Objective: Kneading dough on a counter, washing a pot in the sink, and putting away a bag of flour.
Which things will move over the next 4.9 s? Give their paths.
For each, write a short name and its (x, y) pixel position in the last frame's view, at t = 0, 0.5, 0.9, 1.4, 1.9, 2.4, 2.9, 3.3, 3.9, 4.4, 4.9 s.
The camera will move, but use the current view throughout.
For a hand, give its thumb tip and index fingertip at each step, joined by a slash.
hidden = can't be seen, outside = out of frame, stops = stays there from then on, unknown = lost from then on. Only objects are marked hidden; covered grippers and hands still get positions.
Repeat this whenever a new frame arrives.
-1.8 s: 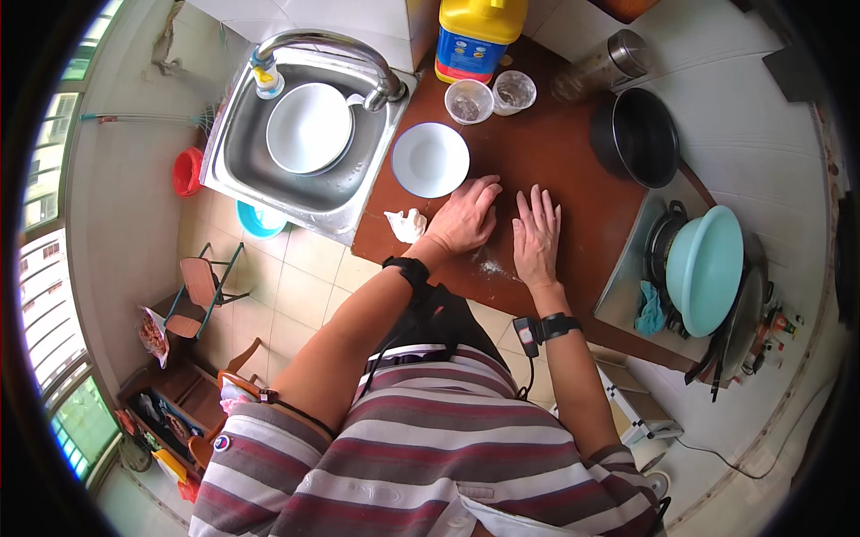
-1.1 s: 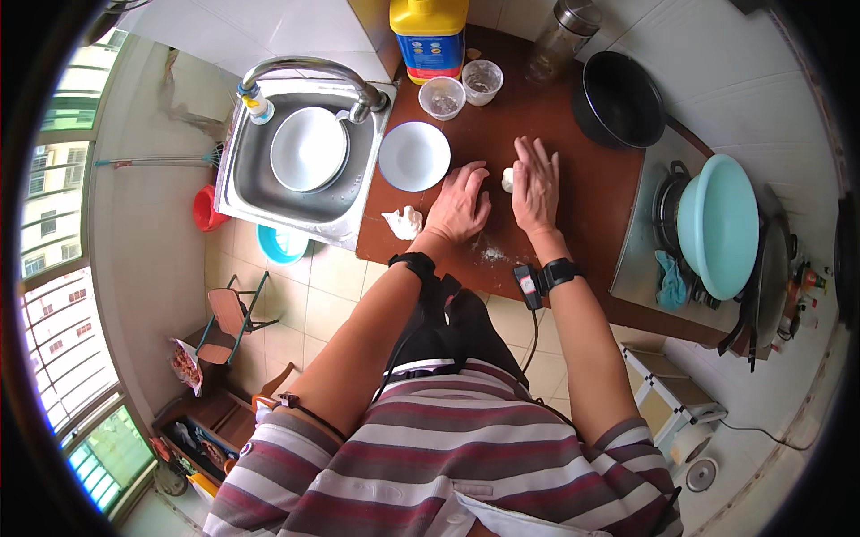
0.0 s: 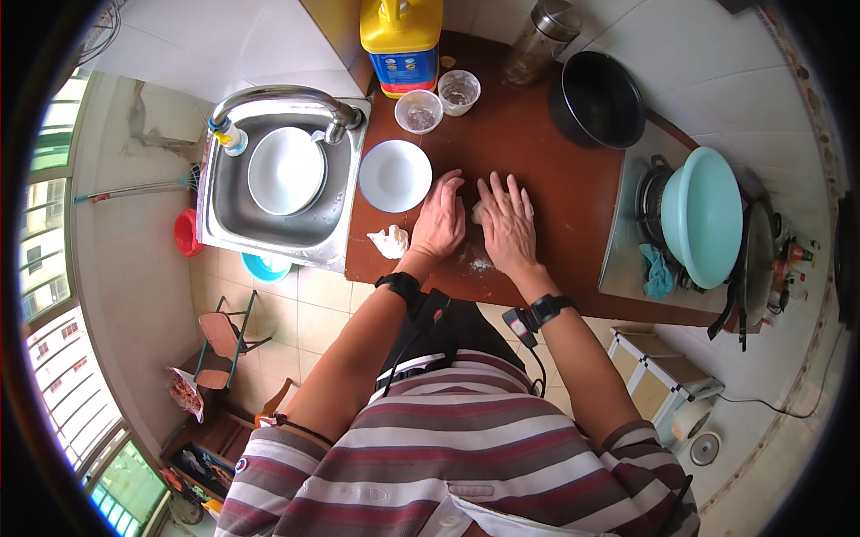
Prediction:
lump of white dough: (480, 213) (522, 213) (514, 207) (503, 200) (493, 193) (493, 193) (492, 191) (538, 226) (542, 213) (539, 223) (538, 226)
left hand: (460, 203)/(462, 179) (489, 225)/(491, 189) (493, 164)/(498, 135) (497, 165)/(501, 135) (493, 156)/(496, 125) (491, 153)/(490, 122) (490, 150)/(488, 118) (485, 206)/(487, 171) (489, 176)/(488, 143) (484, 188)/(481, 154) (480, 190)/(478, 155)
right hand: (486, 213)/(486, 183) (493, 224)/(497, 190) (500, 163)/(515, 135) (503, 162)/(513, 133) (502, 153)/(510, 125) (500, 151)/(510, 122) (497, 150)/(509, 121) (490, 202)/(497, 170) (492, 177)/(503, 145) (488, 186)/(497, 154) (485, 188)/(494, 157)

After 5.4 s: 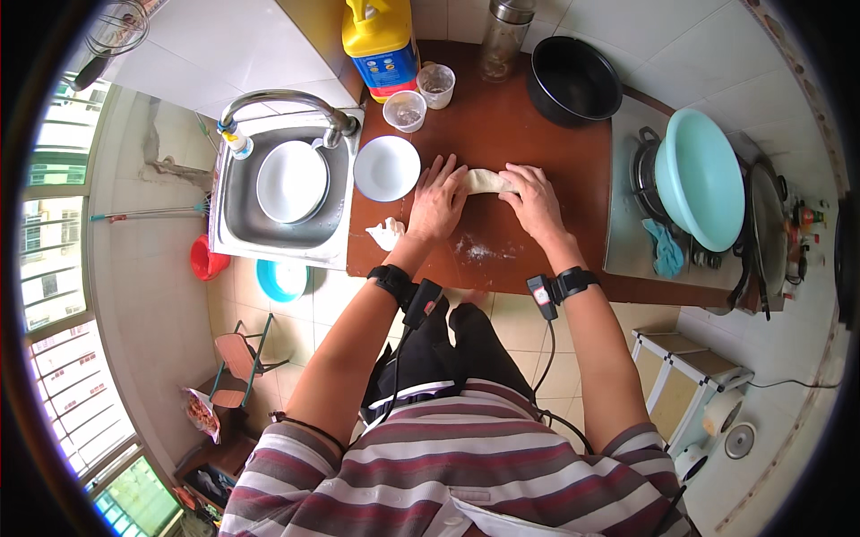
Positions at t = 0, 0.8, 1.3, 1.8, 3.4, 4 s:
lump of white dough: (485, 181) (486, 184) (494, 191) hidden (486, 163) hidden
left hand: (468, 189)/(466, 164) (492, 159)/(477, 164) (487, 200)/(489, 181) (454, 212)/(453, 202) (467, 224)/(459, 207) (459, 210)/(451, 199)
right hand: (504, 197)/(507, 172) (494, 191)/(498, 157) (502, 151)/(503, 134) (466, 172)/(480, 144) (482, 106)/(484, 96) (473, 203)/(474, 170)

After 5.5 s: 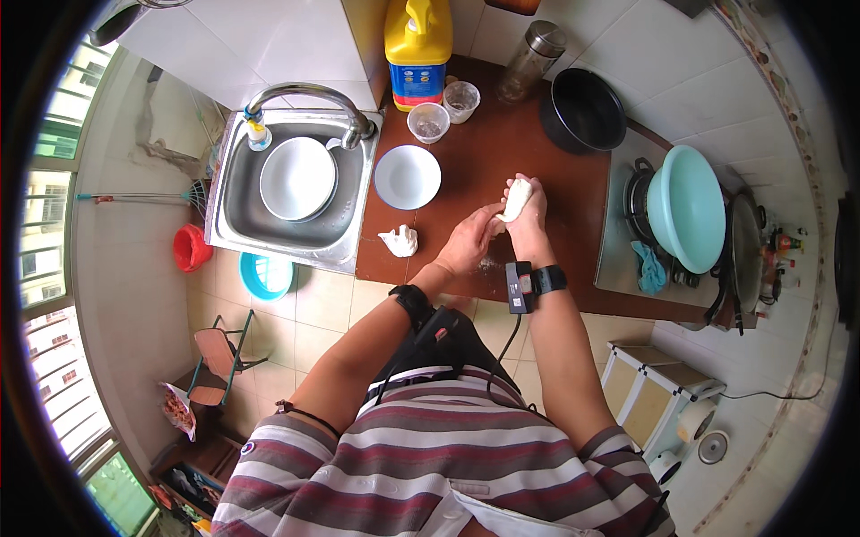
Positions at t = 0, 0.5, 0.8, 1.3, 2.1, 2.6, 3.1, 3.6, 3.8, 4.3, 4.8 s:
lump of white dough: (516, 199) (501, 194) (497, 215) (488, 210) (494, 218) (485, 204) (485, 185) (478, 193) (484, 177) (499, 191) hidden
left hand: (499, 222)/(504, 203) (490, 211)/(483, 210) (490, 229)/(479, 216) (479, 238)/(473, 231) (477, 230)/(471, 223) (480, 238)/(473, 231) (478, 229)/(472, 222) (477, 233)/(471, 228) (476, 229)/(471, 225) (493, 218)/(482, 194) (481, 223)/(477, 199)
right hand: (534, 178)/(517, 175) (508, 155)/(508, 164) (498, 177)/(512, 178) (483, 157)/(501, 130) (492, 205)/(500, 200) (488, 165)/(495, 139) (489, 159)/(504, 133) (481, 169)/(491, 143) (481, 135)/(492, 113) (497, 174)/(508, 168) (484, 195)/(495, 170)

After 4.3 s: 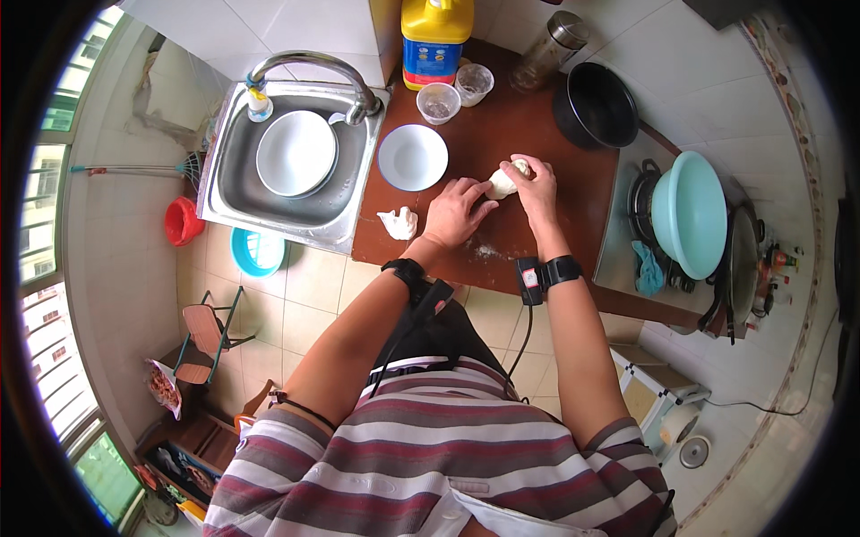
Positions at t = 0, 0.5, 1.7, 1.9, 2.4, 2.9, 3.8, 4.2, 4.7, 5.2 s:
lump of white dough: (505, 180) hidden hidden (513, 188) (480, 187) (548, 201) (602, 221) (607, 239) (575, 283) (537, 329)
left hand: (497, 208)/(489, 182) (484, 211)/(483, 187) (512, 221)/(526, 196) (526, 168)/(527, 144) (470, 158)/(487, 157) (529, 163)/(566, 168) (585, 149)/(622, 187) (598, 140)/(642, 154) (600, 223)/(630, 219) (594, 298)/(616, 225)
right hand: (505, 163)/(517, 158) (490, 183)/(502, 158) (560, 232)/(559, 223) (552, 226)/(551, 216) (501, 181)/(495, 169) (573, 164)/(558, 177) (573, 258)/(653, 157) (630, 239)/(656, 160) (547, 329)/(525, 244) (510, 360)/(524, 220)

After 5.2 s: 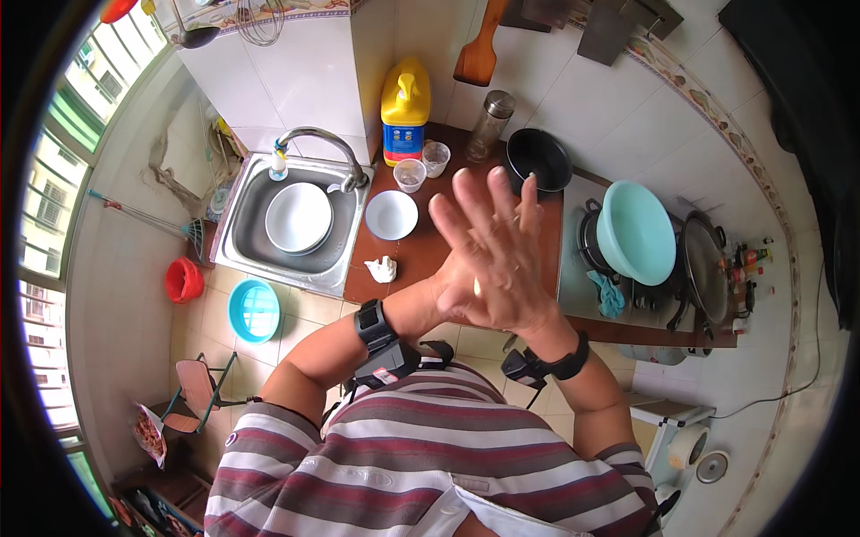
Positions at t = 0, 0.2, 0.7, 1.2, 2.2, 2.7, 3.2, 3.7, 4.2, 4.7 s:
lump of white dough: (477, 286) (497, 274) (461, 276) (481, 259) (458, 242) (468, 242) stops
small white bowl with blue rim: (391, 215) (391, 215) (391, 215) (391, 215) (391, 215) (420, 221) (369, 215) (279, 212) (288, 220) (301, 226)
left hand: (518, 263)/(532, 221) (493, 229)/(524, 197) (472, 214)/(526, 213) (448, 233)/(478, 243) (384, 228)/(382, 233) (409, 235)/(416, 220) (360, 231)/(368, 226) (289, 229)/(264, 205) (291, 245)/(275, 216) (309, 244)/(284, 226)
right hand: (455, 294)/(450, 202) (455, 322)/(447, 220) (452, 309)/(437, 194) (473, 254)/(486, 230) (456, 241)/(462, 214) (495, 251)/(495, 239) (490, 269)/(488, 260) (486, 270)/(483, 263) (495, 270)/(491, 263) (500, 268)/(502, 259)

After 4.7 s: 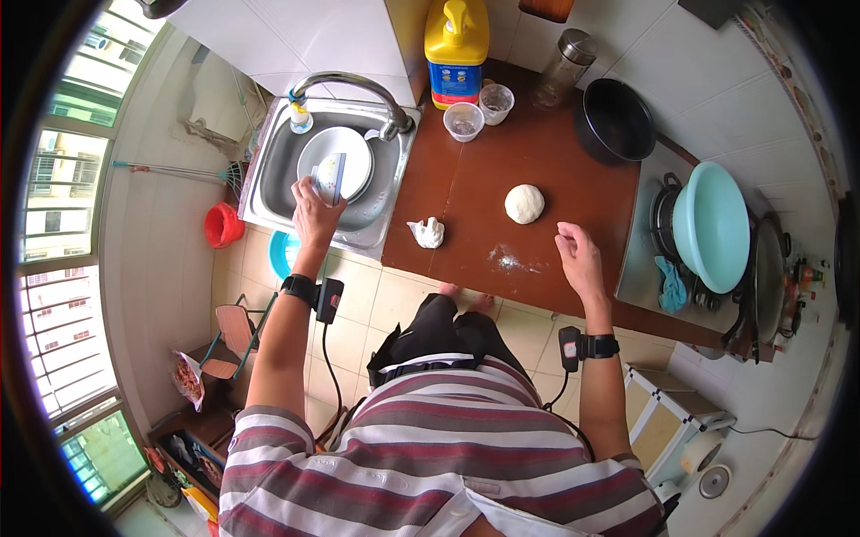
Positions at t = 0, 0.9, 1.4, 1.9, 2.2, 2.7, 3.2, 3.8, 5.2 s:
small white bowl with blue rim: (329, 179) (343, 190) (340, 186) (349, 183) (349, 184) (421, 186) (456, 160) (510, 181) (512, 205)
left hand: (341, 197)/(310, 179) (348, 199)/(322, 199) (355, 205)/(321, 188) (358, 213)/(330, 180) (357, 212)/(330, 182) (416, 217)/(407, 174) (445, 164)/(451, 161) (506, 207)/(501, 163) (413, 242)/(419, 215)
right hand: (559, 237)/(562, 225) (504, 200)/(509, 183) (496, 212)/(504, 193) (499, 219)/(512, 188) (496, 211)/(505, 198) (561, 212)/(576, 196) (531, 232)/(549, 206) (548, 224)/(555, 213) (560, 275)/(559, 269)

